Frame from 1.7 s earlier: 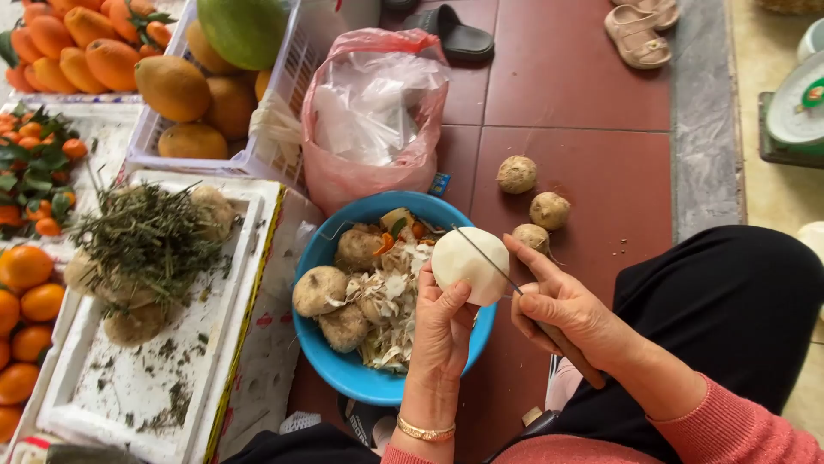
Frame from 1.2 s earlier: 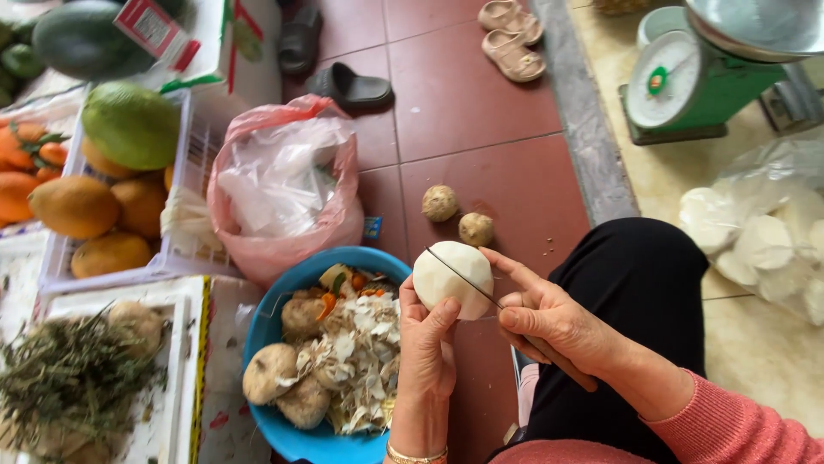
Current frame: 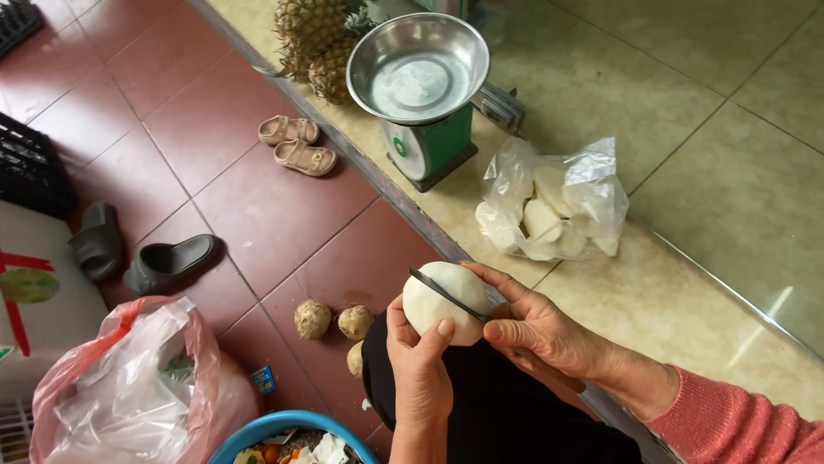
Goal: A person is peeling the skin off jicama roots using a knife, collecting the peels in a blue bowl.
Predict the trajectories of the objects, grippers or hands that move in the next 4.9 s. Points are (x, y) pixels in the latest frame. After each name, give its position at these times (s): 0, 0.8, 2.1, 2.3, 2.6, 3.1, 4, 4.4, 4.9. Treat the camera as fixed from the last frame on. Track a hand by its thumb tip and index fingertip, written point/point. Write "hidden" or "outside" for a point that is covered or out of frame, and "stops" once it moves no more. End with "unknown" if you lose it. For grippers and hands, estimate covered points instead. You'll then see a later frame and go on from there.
wooden-handled knife: (483, 320) (528, 300) (530, 288) (527, 293) (526, 291) (510, 306) (498, 310) (499, 311) (507, 311)
peeled white jicama: (445, 303) (485, 280) (483, 258) (482, 260) (484, 260) (472, 274) (464, 280) (467, 280) (471, 278)
left hand: (447, 321)/(419, 289) (490, 293)/(461, 267) (490, 271)/(463, 251) (491, 272)/(463, 254) (494, 275)/(467, 251) (491, 282)/(455, 255) (472, 278)/(446, 262) (478, 281)/(449, 261) (486, 279)/(424, 248)
right hand: (486, 326)/(465, 266) (523, 291)/(504, 245) (529, 280)/(503, 248) (528, 284)/(503, 251) (529, 294)/(504, 253) (509, 311)/(494, 264) (493, 309)/(480, 263) (496, 309)/(481, 264) (502, 303)/(486, 259)

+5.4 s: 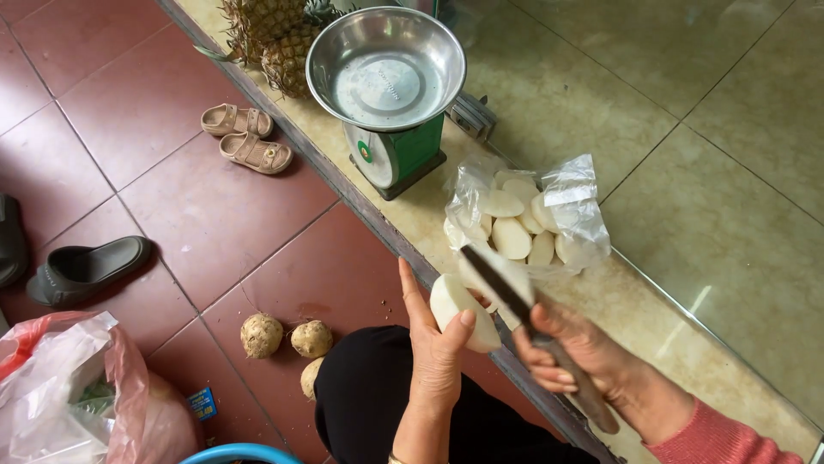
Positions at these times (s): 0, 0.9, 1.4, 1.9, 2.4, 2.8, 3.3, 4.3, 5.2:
wooden-handled knife: (533, 331) (558, 252) (495, 335) (491, 345) (483, 340) (480, 341) (472, 342) (499, 340) (589, 268)
peeled white jicama: (462, 312) (446, 303) (445, 300) (437, 301) (437, 303) (438, 304) (437, 306) (466, 301) (502, 225)
left hand: (470, 310)/(401, 261) (428, 288)/(429, 271) (391, 286)/(424, 268) (439, 293)/(422, 268) (462, 306)/(424, 272) (463, 313)/(421, 276) (463, 310)/(425, 274) (473, 297)/(449, 268) (519, 201)/(472, 211)
right hand: (533, 317)/(494, 290) (549, 220)/(550, 230) (489, 323)/(462, 294) (477, 333)/(461, 298) (472, 335)/(454, 298) (471, 338)/(452, 298) (462, 333)/(445, 292) (487, 329)/(471, 287) (602, 225)/(592, 288)

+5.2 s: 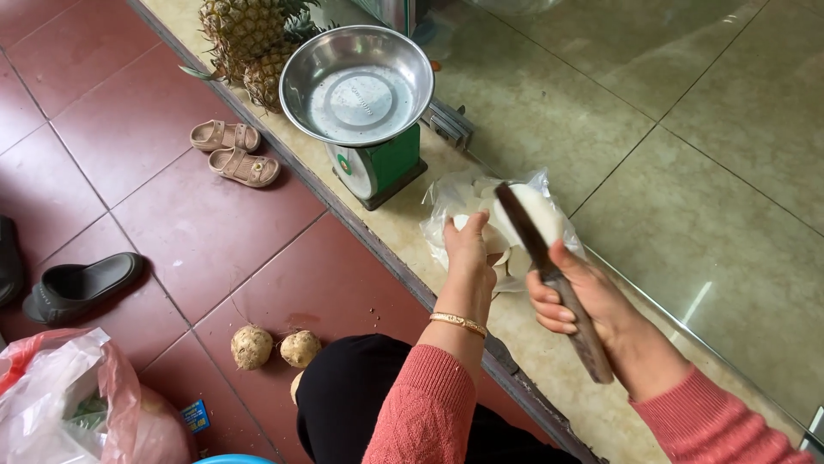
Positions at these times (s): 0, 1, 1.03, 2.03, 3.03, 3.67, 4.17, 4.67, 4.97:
wooden-handled knife: (550, 273) (576, 193) (570, 193) hidden (218, 366) (254, 313) (366, 287) (315, 395) outside
peeled white jicama: (474, 232) (486, 246) (486, 246) hidden hidden hidden hidden hidden hidden
brown-skinned jicama root: (296, 388) (296, 388) (296, 388) (296, 388) (296, 388) (300, 390) (317, 382) (275, 448) outside
left hand: (488, 208)/(447, 219) (454, 214)/(388, 172) (457, 211)/(402, 181) (316, 418)/(287, 385) outside (343, 389)/(318, 383) (332, 374)/(323, 356) (281, 440)/(272, 432) outside
right hand: (559, 232)/(553, 293) (544, 219)/(603, 143) (544, 217)/(594, 142) unknown

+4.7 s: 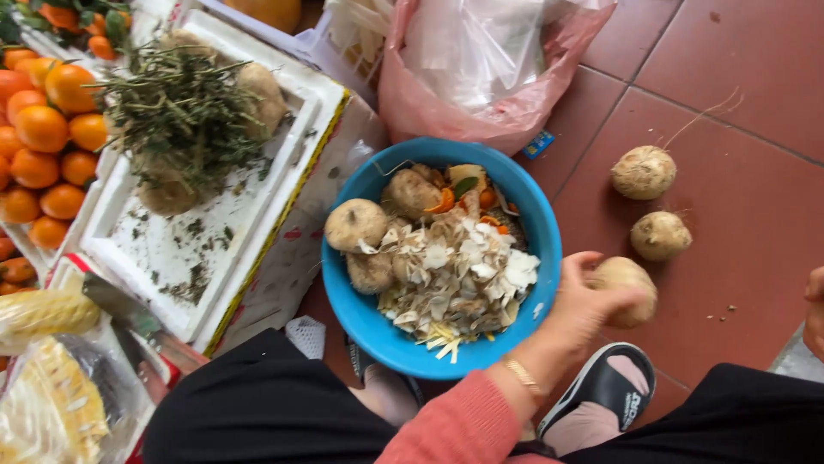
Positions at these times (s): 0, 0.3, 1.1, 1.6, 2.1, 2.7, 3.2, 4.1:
wooden-handled knife: (710, 329) (611, 319) (474, 366) (468, 366) (470, 352) (490, 371) (492, 357) (460, 396)
brown-skinned jicama root: (622, 291) (477, 305) (433, 324) (427, 339) (423, 339) (425, 348) (413, 349) (418, 328)
left hand: (630, 295)/(595, 256) (449, 297)/(477, 278) (411, 333)/(437, 287) (408, 360)/(420, 296) (409, 355)/(416, 298) (412, 360)/(424, 301) (383, 355)/(415, 306) (380, 308)/(418, 279)
right hand: (791, 208)/(771, 217) (613, 350)/(634, 252) (461, 379)/(470, 303) (458, 383)/(460, 318) (458, 369)/(460, 317) (474, 360)/(466, 335) (484, 348)/(479, 332) (464, 390)/(442, 359)

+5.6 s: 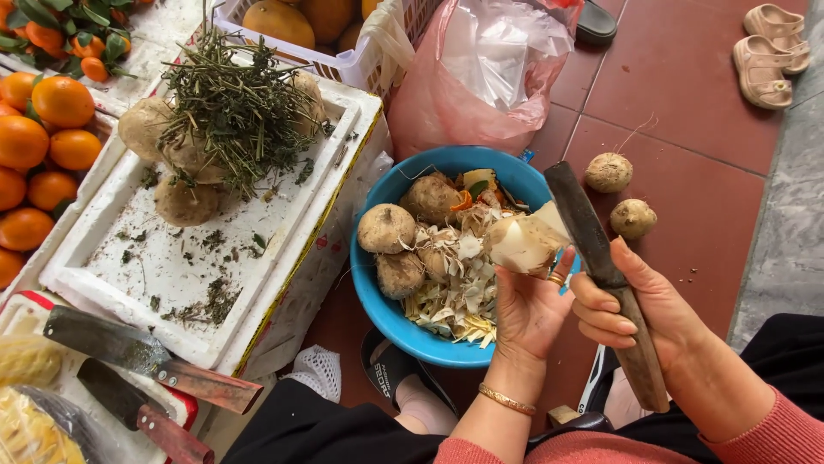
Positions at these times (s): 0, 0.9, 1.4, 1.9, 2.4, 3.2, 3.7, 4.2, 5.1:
wooden-handled knife: (608, 277) (595, 259) (506, 297) (507, 286) (541, 301) (535, 275) (554, 265) (576, 253) (541, 289)
brown-skinned jicama root: (524, 244) (416, 285) (454, 264) (451, 260) (453, 262) (475, 271) (476, 269) (466, 294) (492, 286)
left hand: (499, 269)/(524, 233) (411, 298)/(422, 270) (442, 270)/(430, 258) (454, 280)/(432, 262) (439, 277)/(427, 254) (480, 280)/(451, 262) (478, 281)/(453, 250) (451, 309)/(467, 260) (503, 285)/(489, 265)
right hand: (616, 242)/(578, 267) (583, 231)/(589, 273) (494, 316)/(481, 249) (495, 308)/(482, 254) (519, 269)/(503, 239) (525, 299)/(501, 239) (544, 256)/(519, 244) (561, 224)/(564, 242) (538, 309)/(505, 256)

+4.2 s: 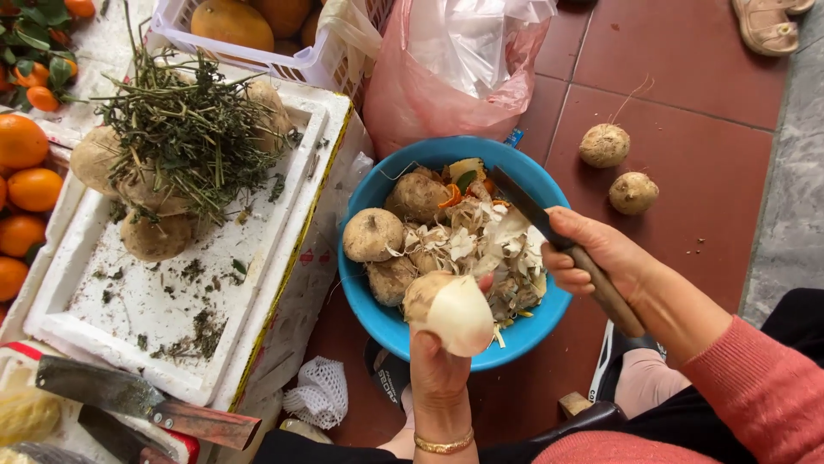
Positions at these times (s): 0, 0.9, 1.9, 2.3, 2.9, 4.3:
wooden-handled knife: (566, 247) (531, 292) (559, 243) (581, 265) (539, 300) (577, 286)
brown-skinned jicama root: (449, 312) (479, 294) (484, 303) (485, 301) (495, 312) (505, 309)
left hand: (433, 334)/(449, 270) (489, 294)/(474, 271) (488, 325)/(464, 270) (478, 306)/(477, 273) (505, 319)/(497, 280) (507, 322)/(480, 279)
right hand: (548, 218)/(553, 236) (529, 315)/(491, 258) (536, 223)/(534, 233) (540, 251)/(504, 219) (537, 324)/(490, 277) (520, 293)/(491, 206)

